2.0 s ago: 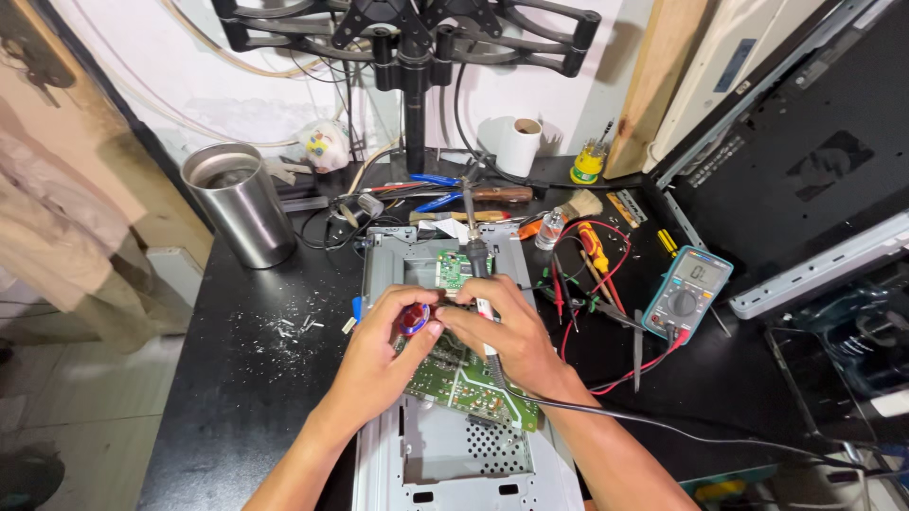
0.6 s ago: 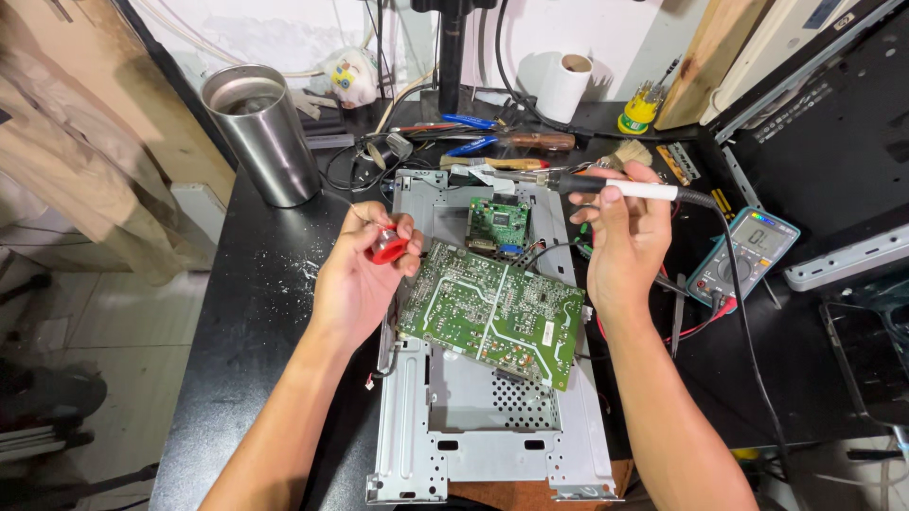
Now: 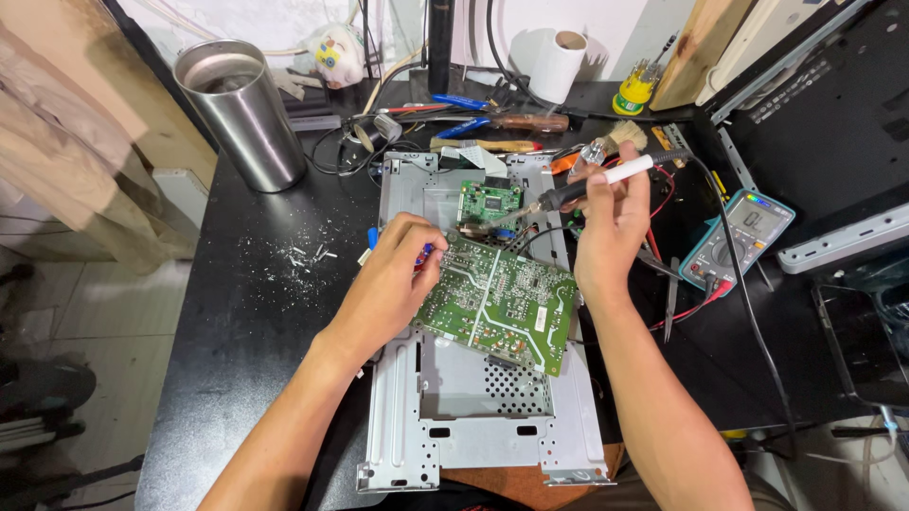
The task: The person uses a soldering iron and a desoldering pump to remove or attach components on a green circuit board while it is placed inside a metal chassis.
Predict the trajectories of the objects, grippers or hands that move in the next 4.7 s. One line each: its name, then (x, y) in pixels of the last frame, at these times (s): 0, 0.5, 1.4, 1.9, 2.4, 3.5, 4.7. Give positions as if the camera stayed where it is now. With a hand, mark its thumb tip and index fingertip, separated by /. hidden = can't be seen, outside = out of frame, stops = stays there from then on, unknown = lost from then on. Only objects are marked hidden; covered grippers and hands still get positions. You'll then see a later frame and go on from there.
soldering iron with white handle: (582, 187) (562, 210) stops
red and blue solder wire spool: (423, 255) (409, 265) (406, 266) (408, 267) (409, 268) (406, 267) (417, 272)
left hand: (440, 260)/(440, 246) (428, 274)/(428, 249) (424, 274)/(422, 256) (424, 277)/(423, 259) (426, 278)/(425, 258) (424, 277)/(423, 259) (434, 282)/(431, 265)
right hand: (597, 177)/(627, 146) (576, 189)/(603, 153) (563, 191)/(591, 158) (561, 191)/(592, 153) (560, 193)/(593, 152) (573, 191)/(612, 149) (566, 195)/(600, 155)

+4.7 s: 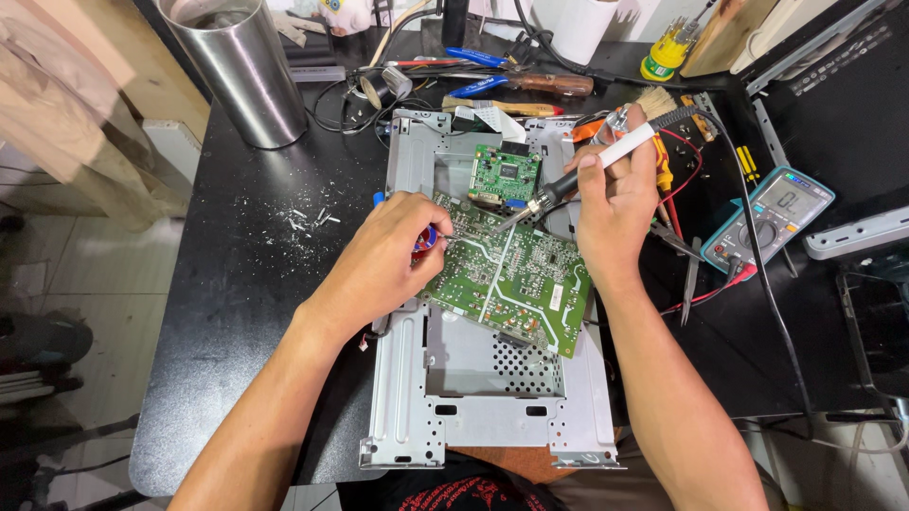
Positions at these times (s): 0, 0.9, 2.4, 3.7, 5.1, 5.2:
red and blue solder wire spool: (425, 238) (426, 238) (423, 238) (424, 239) (394, 215) (392, 218)
left hand: (442, 249)/(439, 231) (444, 249)/(441, 232) (442, 247)/(439, 229) (444, 247)/(441, 231) (415, 214)/(417, 202) (415, 212)/(415, 201)
right hand: (588, 158)/(629, 114) (583, 155)/(634, 107) (587, 160)/(636, 108) (590, 158)/(636, 114) (607, 153)/(654, 117) (608, 152)/(653, 117)

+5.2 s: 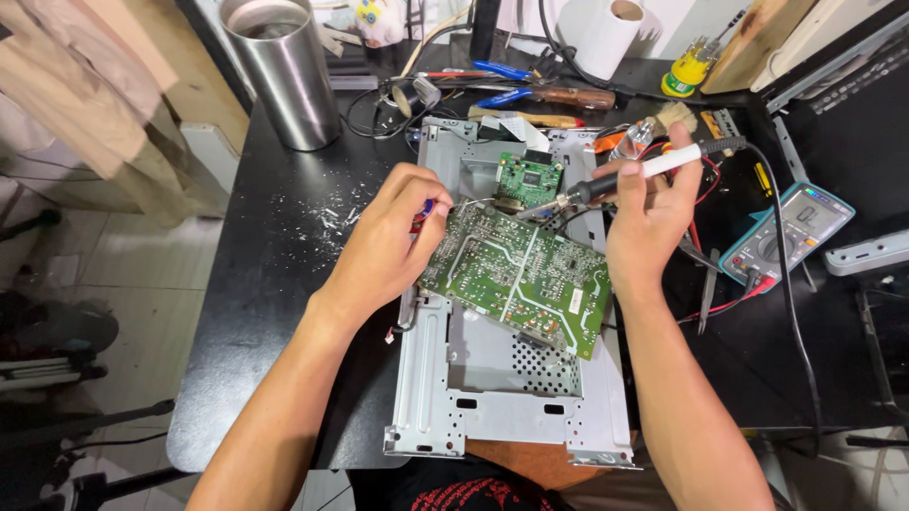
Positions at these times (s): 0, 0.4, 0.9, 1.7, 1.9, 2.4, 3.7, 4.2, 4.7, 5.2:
soldering iron with white handle: (614, 182) (624, 161) (532, 193) hidden hidden hidden hidden hidden (578, 129) (582, 122)
red and blue solder wire spool: (422, 216) (352, 175) (369, 190) (398, 215) (406, 222) (481, 250) (471, 263) (468, 263) (452, 227) hidden
large green and orange circuit board: (517, 278) (517, 278) (505, 273) (605, 181) (613, 190) (603, 205) (666, 164) (660, 175) (536, 217) (505, 201)
left hand: (444, 211)/(444, 201) (376, 156)/(378, 155) (328, 139)/(340, 142) (394, 165)/(401, 166) (443, 201)/(440, 208) (514, 257)/(550, 217) (536, 273)/(522, 236) (517, 256)/(516, 235) (493, 216)/(479, 178) (473, 210)/(479, 171)
right hand: (631, 162)/(675, 130) (645, 159)/(651, 156) (484, 323)/(518, 239) (686, 200)/(603, 110) (686, 213)/(581, 104) (724, 217)/(598, 118) (833, 133)/(674, 38) (835, 157)/(633, 64) (586, 268)/(573, 164) (485, 295)/(545, 199)

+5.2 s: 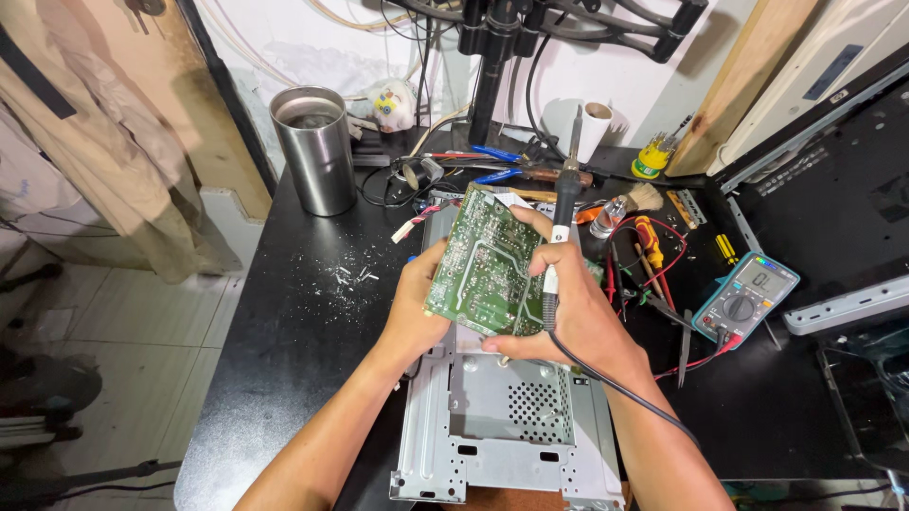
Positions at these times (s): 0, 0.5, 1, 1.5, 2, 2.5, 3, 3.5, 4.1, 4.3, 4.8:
soldering iron with white handle: (564, 210) (551, 232) (517, 257) (517, 265) (585, 234) (615, 220) (614, 220) (587, 250) (584, 269) (581, 270) (576, 274)
red and blue solder wire spool: hidden hidden hidden (376, 248) (395, 263) (403, 265) (421, 280) (413, 289) stops
large green and orange circuit board: (504, 270) (522, 289) (511, 311) (508, 319) stops
left hand: (476, 277)/(482, 245) (382, 225)/(385, 230) (361, 222)/(366, 216) (400, 237)/(408, 233) (422, 255)/(431, 251) (434, 264)/(438, 260) (443, 286)/(453, 275) (436, 299)/(439, 286) stops
right hand: (488, 348)/(538, 267) (497, 346)/(535, 276) (492, 370)/(511, 301) (494, 372)/(511, 303) (578, 263)/(571, 251) (630, 234)/(619, 217) (630, 233)/(621, 216) (605, 243)/(598, 240) (596, 249)/(604, 251) (591, 250)/(602, 252) (587, 255)/(596, 255)

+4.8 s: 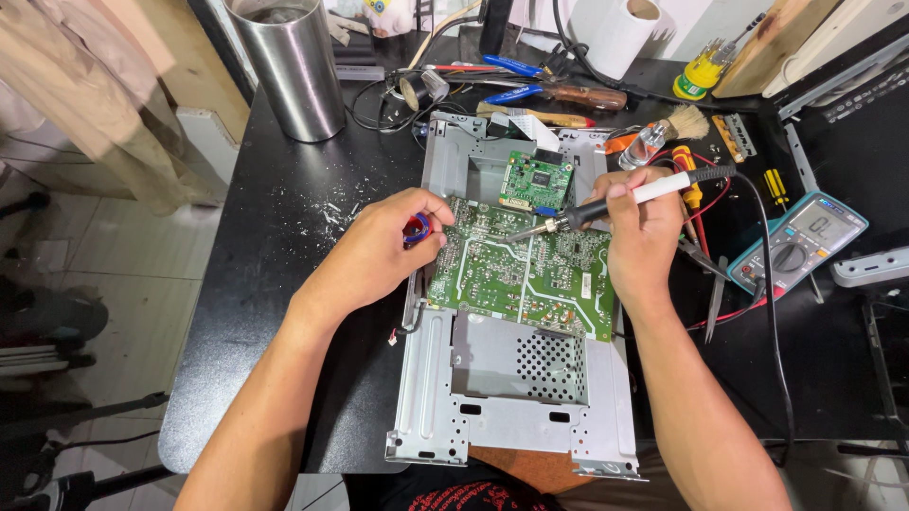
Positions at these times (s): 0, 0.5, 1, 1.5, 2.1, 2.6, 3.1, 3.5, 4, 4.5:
red and blue solder wire spool: (415, 229) (418, 230) (418, 231) (420, 231) (421, 233) (422, 232) (418, 229) (414, 225) (427, 233) (434, 239)
left hand: (444, 240)/(445, 221) (446, 240)/(447, 223) (448, 241)/(446, 221) (447, 242)/(446, 224) (449, 244)/(446, 225) (449, 245)/(447, 226) (448, 241)/(445, 223) (444, 235)/(441, 216) (456, 245)/(451, 224) (461, 252)/(458, 230)

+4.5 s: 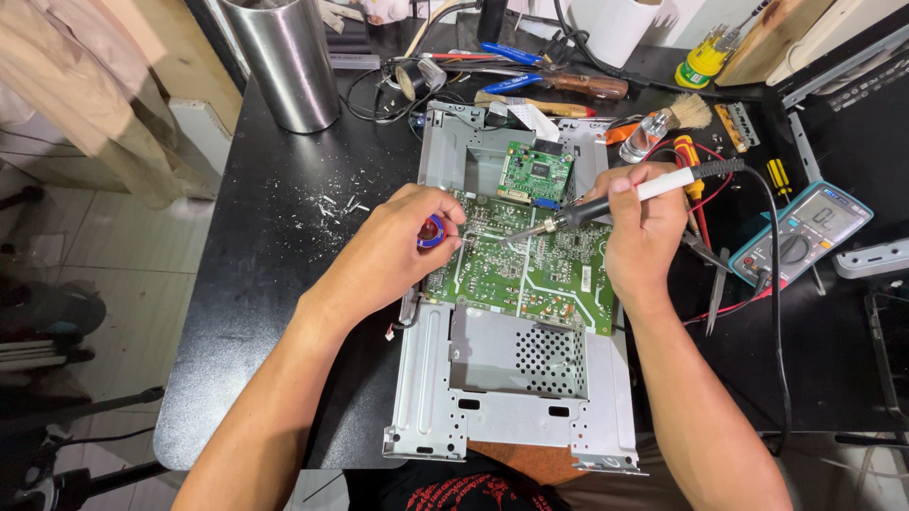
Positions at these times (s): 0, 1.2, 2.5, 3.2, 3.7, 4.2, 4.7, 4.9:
soldering iron with white handle: (605, 204) (602, 207) (601, 207) (609, 206) (604, 207) (615, 208) (620, 192) (644, 195)
red and blue solder wire spool: (430, 231) (440, 237) (434, 229) (395, 202) (419, 220) (440, 236) (421, 208) (429, 218)
left hand: (458, 244)/(455, 222) (465, 248)/(461, 228) (461, 240)/(454, 220) (429, 182)/(427, 173) (427, 202)/(443, 194) (469, 243)/(471, 211) (454, 207)/(450, 194) (472, 209)/(466, 198)
right hand: (620, 179)/(633, 181) (618, 180)/(628, 185) (617, 180)/(628, 184) (623, 180)/(635, 182) (618, 181)/(631, 185) (633, 179)/(646, 179) (643, 171)/(649, 173) (647, 197)/(656, 181)

